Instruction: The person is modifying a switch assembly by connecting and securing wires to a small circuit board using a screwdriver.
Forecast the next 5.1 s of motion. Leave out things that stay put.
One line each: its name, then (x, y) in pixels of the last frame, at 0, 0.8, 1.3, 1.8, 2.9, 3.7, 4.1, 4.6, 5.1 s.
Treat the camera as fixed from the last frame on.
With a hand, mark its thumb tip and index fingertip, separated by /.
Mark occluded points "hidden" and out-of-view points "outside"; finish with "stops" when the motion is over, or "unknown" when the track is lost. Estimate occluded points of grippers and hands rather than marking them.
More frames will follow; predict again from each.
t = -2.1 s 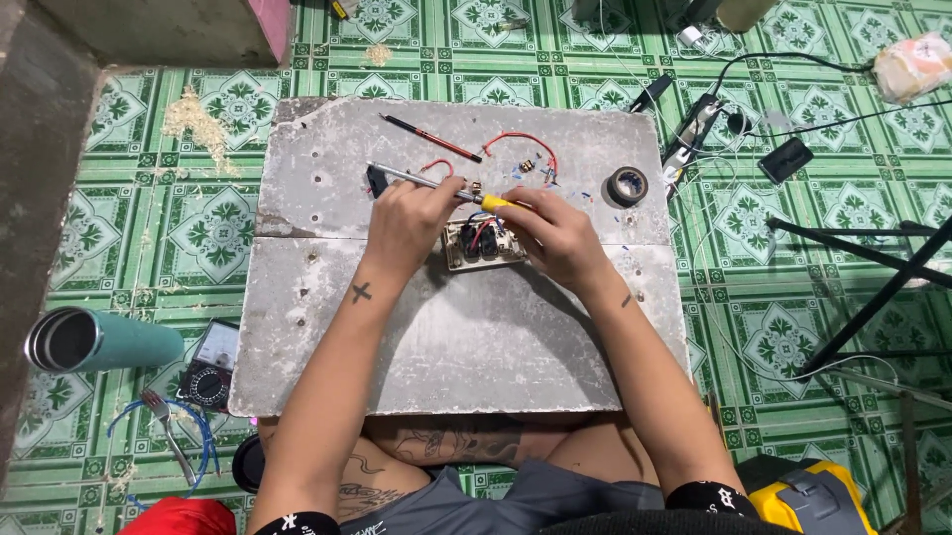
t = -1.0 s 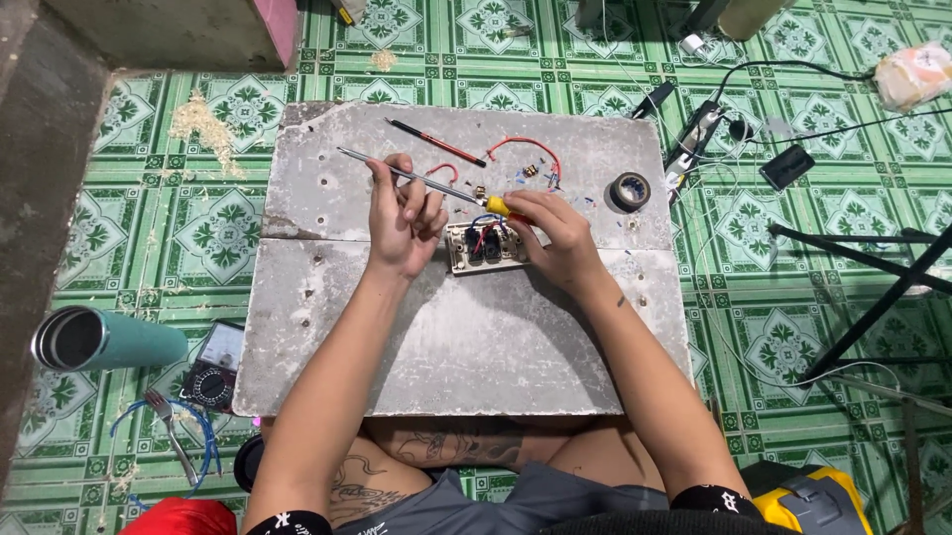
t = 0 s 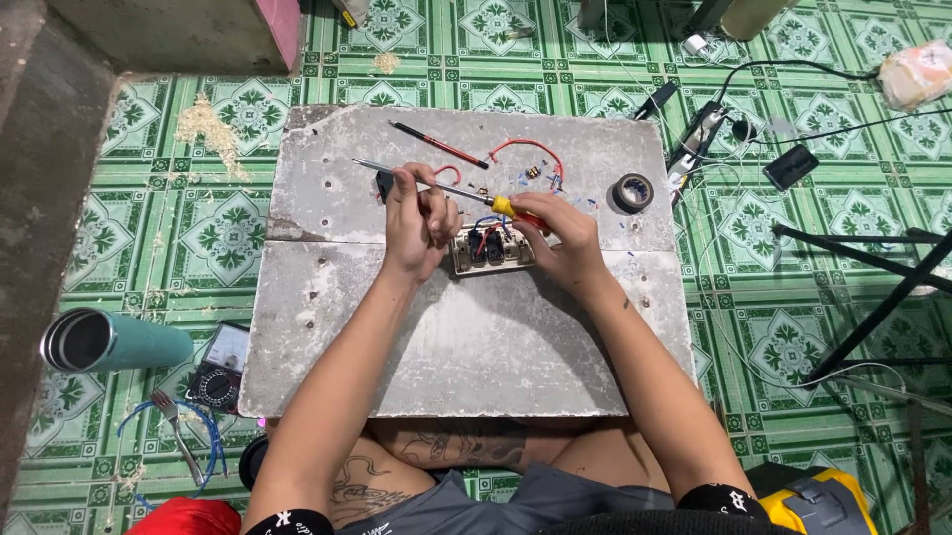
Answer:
yellow and red screwdriver: (492, 202) (596, 162) (542, 175) (514, 194) (526, 200) (528, 207) (527, 196) (531, 195) (529, 202)
left hand: (390, 171)/(429, 180) (504, 251)/(509, 209) (502, 261)/(511, 209) (500, 263)/(500, 223) (498, 262)/(513, 206) (504, 258)/(500, 230) (502, 259)/(507, 208) stops
right hand: (510, 219)/(508, 202) (618, 145)/(659, 101) (526, 189)/(519, 147) (504, 207)/(485, 171) (521, 182)/(489, 141) (507, 217)/(486, 173) (512, 207)/(490, 149) (512, 209)/(496, 152) (513, 219)/(492, 167)

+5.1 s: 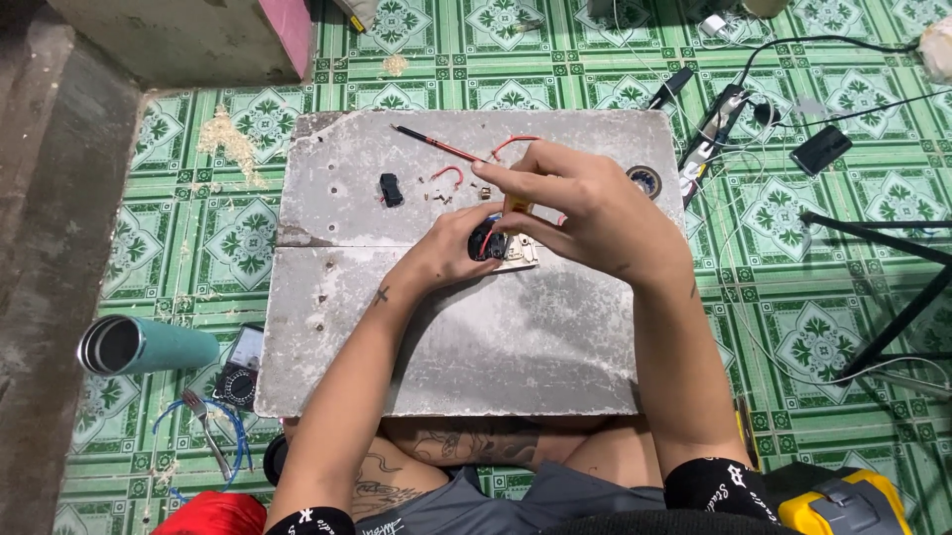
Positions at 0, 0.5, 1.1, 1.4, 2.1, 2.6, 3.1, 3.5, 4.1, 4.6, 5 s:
yellow and red screwdriver: (516, 205) (509, 201) (519, 201) (516, 205) (506, 211) (502, 221) (499, 221) (511, 211) (512, 208) (529, 218) (582, 206)
right hand: (503, 222)/(477, 171) (505, 208)/(468, 157) (506, 214)/(477, 156) (506, 225)/(478, 165) (499, 231)/(471, 172) (505, 236)/(474, 188) (508, 220)/(470, 178) (507, 220)/(479, 172) (505, 219)/(476, 164) (524, 212)/(519, 164) (569, 185)/(596, 138)

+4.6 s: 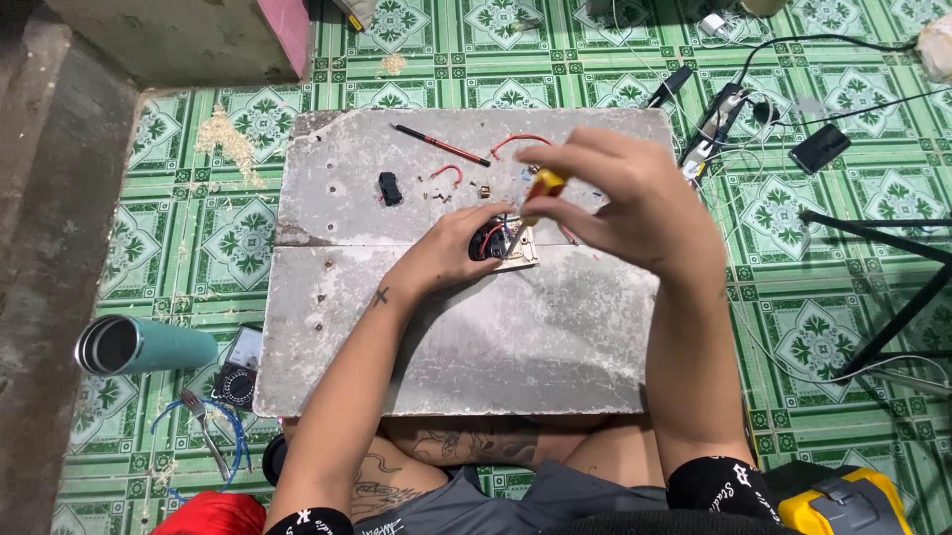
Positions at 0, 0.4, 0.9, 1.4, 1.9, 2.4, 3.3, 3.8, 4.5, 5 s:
yellow and red screwdriver: (533, 213) hidden (605, 175) (601, 176) (590, 200) (575, 201) stops
white switch assembly with wires: (495, 244) (497, 242) (498, 242) (498, 242) (499, 246) (499, 257) stops
left hand: (502, 268)/(515, 210) (499, 264)/(513, 208) (498, 266)/(515, 205) (496, 266)/(512, 206) (497, 269)/(515, 210) (499, 279)/(522, 215) (501, 283)/(526, 218) (499, 284)/(525, 222) (493, 289)/(499, 237) (495, 289)/(498, 233)
right hand: (524, 210)/(519, 161) (569, 183)/(596, 135) (614, 159)/(639, 141) (619, 203)/(633, 183) (596, 213)/(608, 202) (539, 213)/(536, 204) (533, 231)/(537, 226) (534, 239)/(530, 232) (521, 252)/(509, 246) (518, 253)/(509, 247)

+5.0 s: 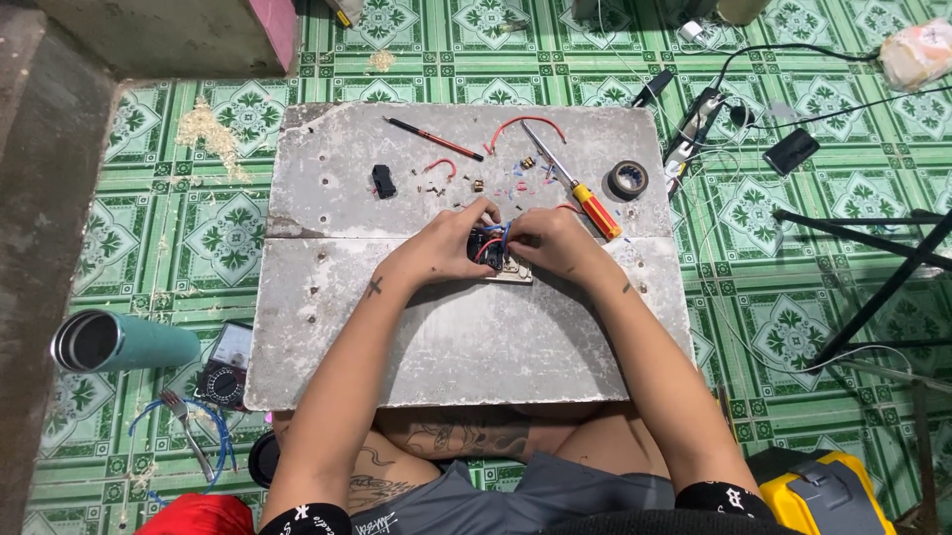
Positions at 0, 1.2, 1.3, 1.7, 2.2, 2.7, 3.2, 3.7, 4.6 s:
left hand: (490, 281)/(493, 226) (493, 274)/(505, 223) (491, 273)/(505, 224) (487, 275)/(505, 222) (486, 274)/(485, 246) (488, 274)/(472, 255) stops
right hand: (511, 246)/(503, 241) (510, 249)/(506, 241) (510, 248)/(506, 239) (510, 249)/(507, 240) (510, 246)/(509, 239) (510, 244)/(503, 238) (512, 247)/(505, 239) (510, 245)/(504, 242) (582, 185)/(590, 169)

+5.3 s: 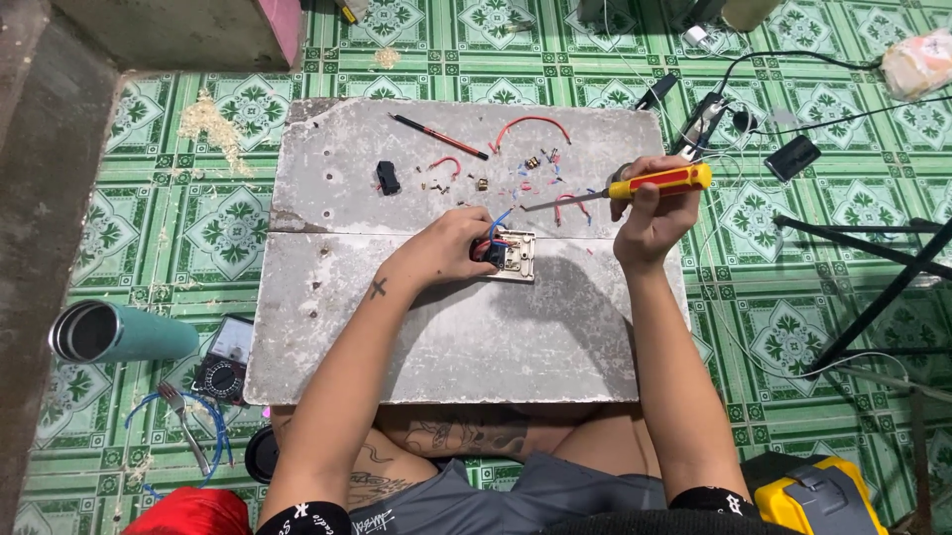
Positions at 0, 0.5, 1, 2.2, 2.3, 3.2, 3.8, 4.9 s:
yellow and red screwdriver: (611, 192) (596, 206) (590, 207) (592, 205) (597, 203) (652, 189) (636, 189) (646, 179)
left hand: (491, 273)/(473, 255) (491, 274)/(473, 255) (492, 274)/(473, 256) (492, 273)/(474, 255) (494, 274)/(474, 255) (508, 251)/(488, 239) (520, 234)/(511, 224) (509, 212)/(507, 197)
right hand: (652, 183)/(648, 164) (645, 193)/(634, 173) (634, 192)/(627, 174) (640, 188)/(632, 172) (650, 186)/(642, 172) (724, 172)/(702, 158) (705, 173)/(682, 159) (717, 170)/(695, 154)

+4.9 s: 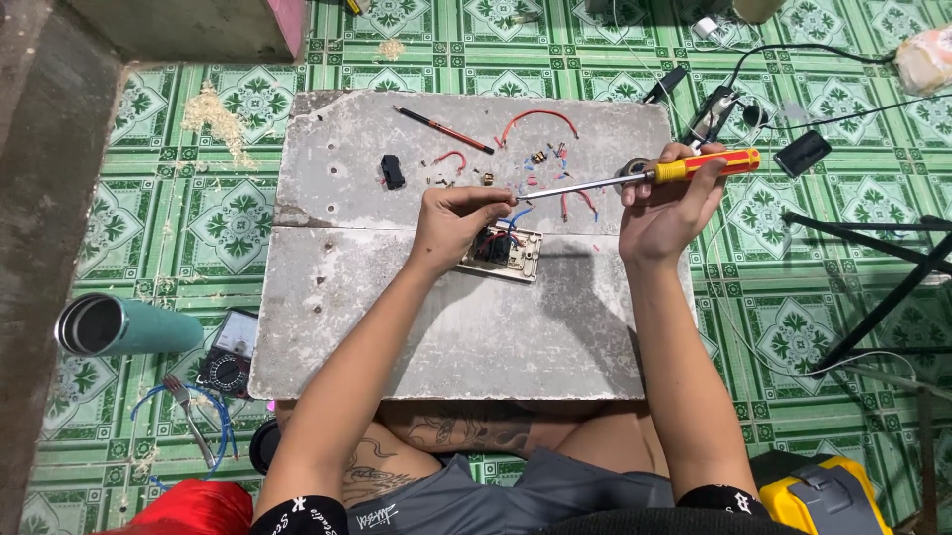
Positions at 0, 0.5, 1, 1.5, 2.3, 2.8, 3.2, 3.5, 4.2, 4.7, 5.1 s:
yellow and red screwdriver: (656, 175) (652, 176) (641, 176) (625, 173) (676, 174) (653, 189) (612, 196) (605, 198) (602, 200) stops
left hand: (515, 207)/(513, 193) (516, 206)/(510, 191) (504, 195)/(499, 182) (494, 186)/(487, 175) (511, 219)/(507, 162) (513, 238)/(523, 203) (501, 262)/(528, 185) (495, 271)/(523, 188) (495, 273)/(524, 196) stops
right hand: (729, 167)/(706, 150) (727, 166)/(703, 149) (713, 170)/(698, 151) (682, 169)/(676, 150) (747, 156)/(729, 143) (707, 158)/(700, 151) (652, 168)/(651, 157) (641, 174)/(642, 162) (637, 176)/(637, 163) stops

